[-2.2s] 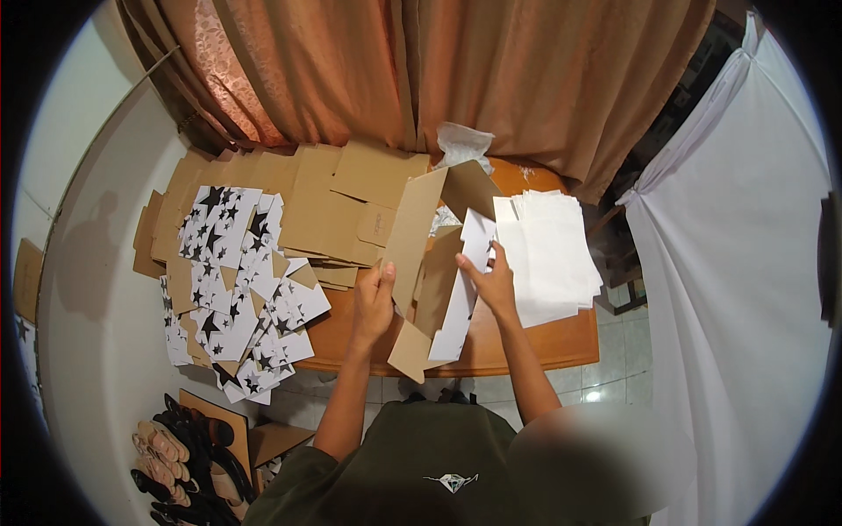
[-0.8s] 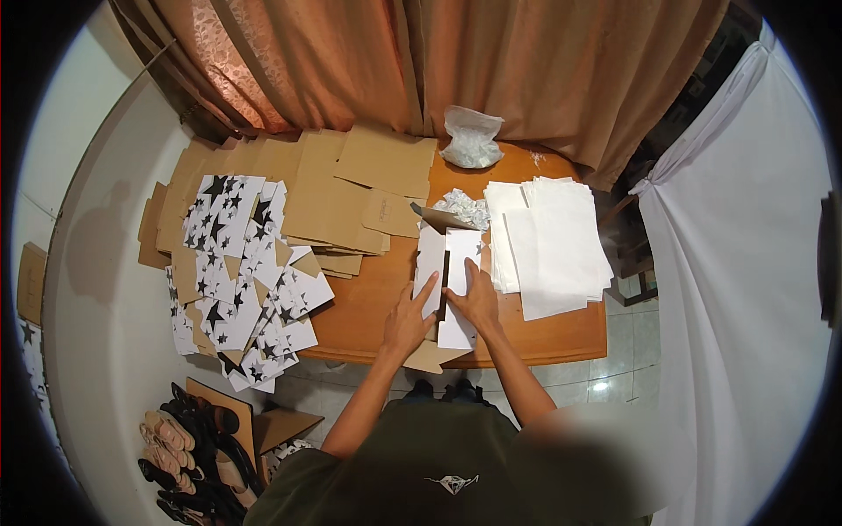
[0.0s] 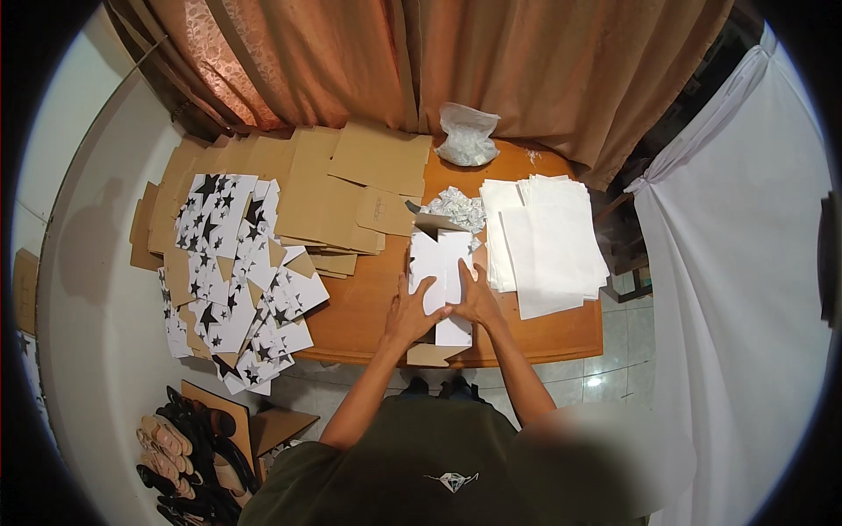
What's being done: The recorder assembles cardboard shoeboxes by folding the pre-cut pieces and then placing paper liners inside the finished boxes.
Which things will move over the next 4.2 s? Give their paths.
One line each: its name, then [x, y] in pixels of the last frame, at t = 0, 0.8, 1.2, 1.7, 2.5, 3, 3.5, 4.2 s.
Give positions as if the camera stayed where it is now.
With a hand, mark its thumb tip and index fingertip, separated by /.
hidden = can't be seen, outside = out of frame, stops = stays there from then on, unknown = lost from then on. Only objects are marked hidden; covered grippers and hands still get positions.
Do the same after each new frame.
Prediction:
star-patterned cardboard shoebox: [439, 285] [436, 280] [435, 279] [438, 283] [438, 287] [427, 288] [431, 257] [430, 284]
left hand: [447, 309]/[430, 280] [434, 304]/[424, 273] [430, 303]/[419, 274] [431, 306]/[421, 278] [424, 312]/[428, 283] [416, 289]/[437, 284] [412, 284]/[438, 255] [432, 314]/[445, 284]
right hand: [444, 304]/[464, 259] [448, 298]/[464, 259] [439, 299]/[450, 264] [438, 295]/[454, 266] [448, 296]/[455, 270] [447, 291]/[456, 267] [511, 247]/[491, 250] [500, 262]/[493, 259]

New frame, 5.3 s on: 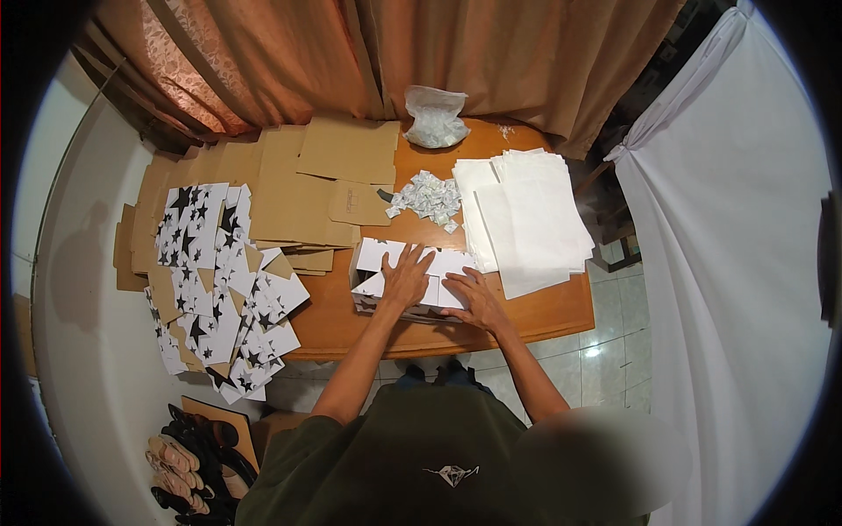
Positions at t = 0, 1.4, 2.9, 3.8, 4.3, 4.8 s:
star-patterned cardboard shoebox: [414, 277] [412, 280] [407, 283] [416, 280] [412, 202] [414, 255]
left hand: [424, 277]/[431, 254] [430, 286]/[429, 265] [385, 301]/[381, 285] [375, 282]/[367, 264] [366, 256]/[307, 226] [368, 294]/[351, 278]
right hand: [445, 311]/[447, 282] [439, 312]/[443, 288] [401, 269]/[395, 262] [458, 273]/[475, 265] [499, 225]/[497, 218] [476, 266]/[477, 263]

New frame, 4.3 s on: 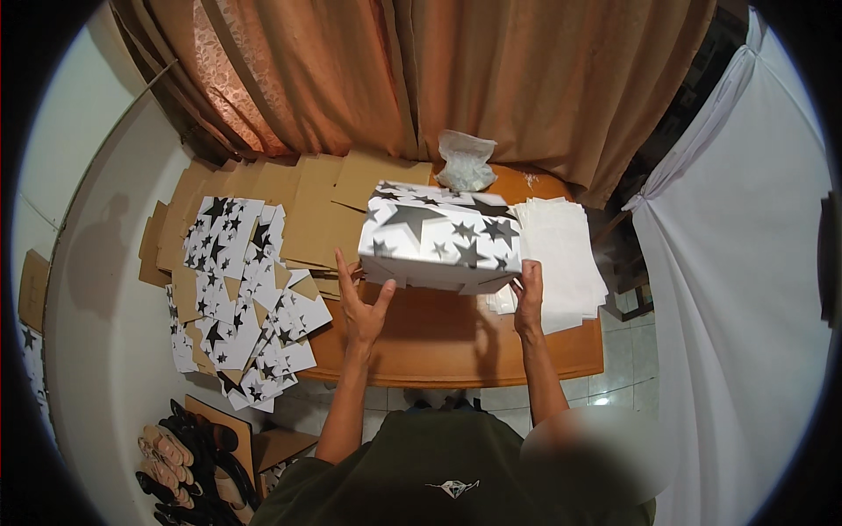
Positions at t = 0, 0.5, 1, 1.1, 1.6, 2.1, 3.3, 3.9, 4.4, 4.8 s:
star-patterned cardboard shoebox: [439, 239] [436, 290] [432, 312] [436, 313] [431, 306] [437, 302] [446, 311] [441, 303] stops
left hand: [394, 285]/[340, 251] [389, 323]/[373, 306] [355, 310]/[359, 308] [361, 280]/[367, 276] [391, 302]/[398, 292] [422, 338]/[422, 333] [384, 301]/[378, 279] [390, 274]/[385, 272] [388, 278]/[384, 277] [481, 309]/[476, 309]
right hand: [518, 266]/[516, 260] [494, 305]/[495, 302] [474, 323]/[491, 312] [480, 322]/[499, 320] [477, 310]/[493, 307] [477, 317]/[492, 320] [505, 310]/[505, 284] [491, 276]/[496, 276] [496, 280]/[499, 283] [499, 320]/[498, 316]

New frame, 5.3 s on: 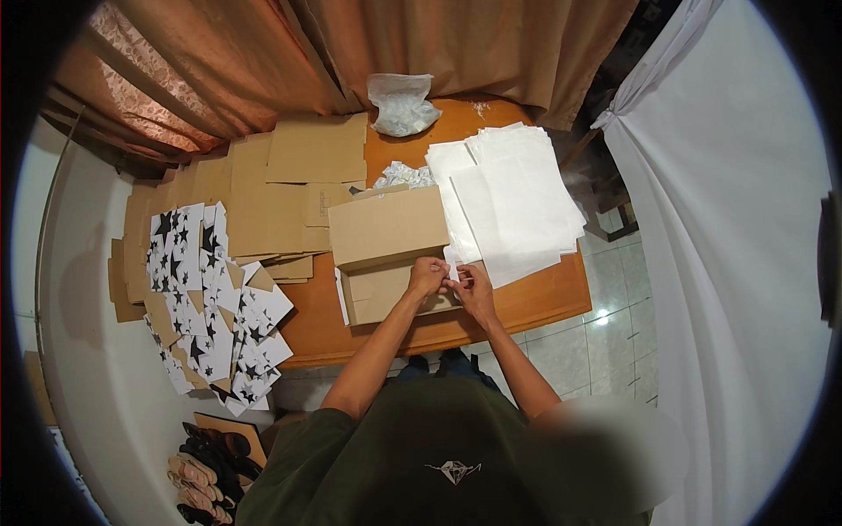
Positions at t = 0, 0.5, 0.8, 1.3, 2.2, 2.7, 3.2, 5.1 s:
star-patterned cardboard shoebox: [395, 267] [397, 269] [397, 265] [409, 265] [401, 266] [399, 268] [400, 266] [360, 265]
left hand: [448, 265]/[448, 268] [434, 268]/[432, 268] [348, 281]/[349, 277] [355, 294]/[351, 291] [378, 309]/[378, 310] [377, 317]/[379, 312] [373, 317]/[380, 312] [357, 308]/[328, 288]
right hand: [448, 281]/[457, 269] [448, 280]/[460, 272] [426, 274]/[436, 258] [358, 305]/[360, 293] [415, 305]/[420, 303] [424, 304]/[425, 299] [430, 304]/[430, 300] [396, 307]/[419, 268]

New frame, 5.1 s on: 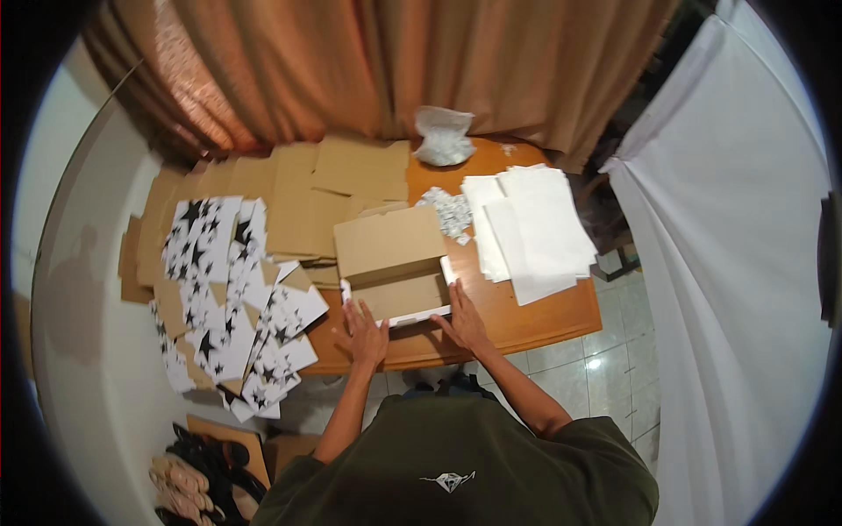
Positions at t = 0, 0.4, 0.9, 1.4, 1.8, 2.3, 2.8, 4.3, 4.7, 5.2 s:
white paper liner sheet: [529, 247] [529, 247] [525, 246] [523, 246] [527, 206] [510, 196] [476, 277] [396, 288] [402, 301] [404, 304]
left hand: [392, 317]/[364, 296] [444, 289]/[424, 262] [502, 261]/[480, 246] [494, 251]/[477, 245] [509, 208]/[505, 204] [503, 222]/[487, 211] [383, 311]/[397, 291] [388, 313]/[382, 289] [386, 314]/[386, 293] [377, 316]/[390, 292]
right hand: [433, 316]/[456, 282] [487, 299]/[511, 274] [545, 258]/[555, 244] [543, 249]/[551, 235] [555, 230]/[558, 227] [558, 226]/[525, 232] [520, 257]/[508, 242] [417, 297]/[408, 285] [416, 302]/[408, 287] [423, 302]/[411, 285]

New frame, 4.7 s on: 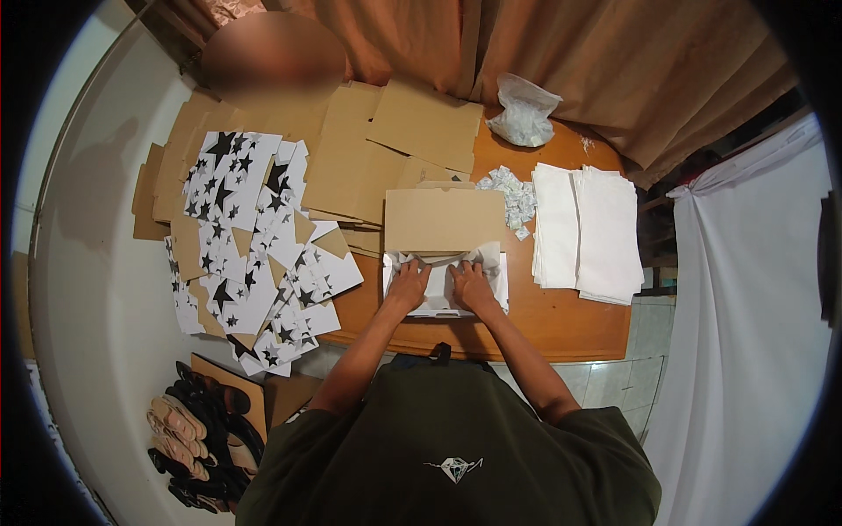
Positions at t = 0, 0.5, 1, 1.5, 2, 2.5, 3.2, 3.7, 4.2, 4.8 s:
small white silica gel packet: [522, 233] [522, 233] [522, 233] [522, 233] [522, 233] [522, 233] [512, 240] [524, 241] [513, 261] [449, 278]
left hand: [422, 292]/[427, 269] [411, 290]/[429, 266] [407, 297]/[430, 269] [417, 290]/[432, 269] [482, 263]/[486, 246] [532, 274]/[524, 263] [502, 247]/[494, 241] [515, 245]/[510, 241] [504, 262]/[501, 257] [441, 278]/[438, 268]
right hand: [456, 286]/[451, 267] [462, 285]/[454, 264] [467, 289]/[459, 265] [462, 296]/[458, 268] [514, 279]/[525, 255] [541, 271]/[545, 250] [515, 244]/[517, 232] [522, 245]/[522, 238] [511, 262]/[511, 255] [452, 281]/[454, 271]

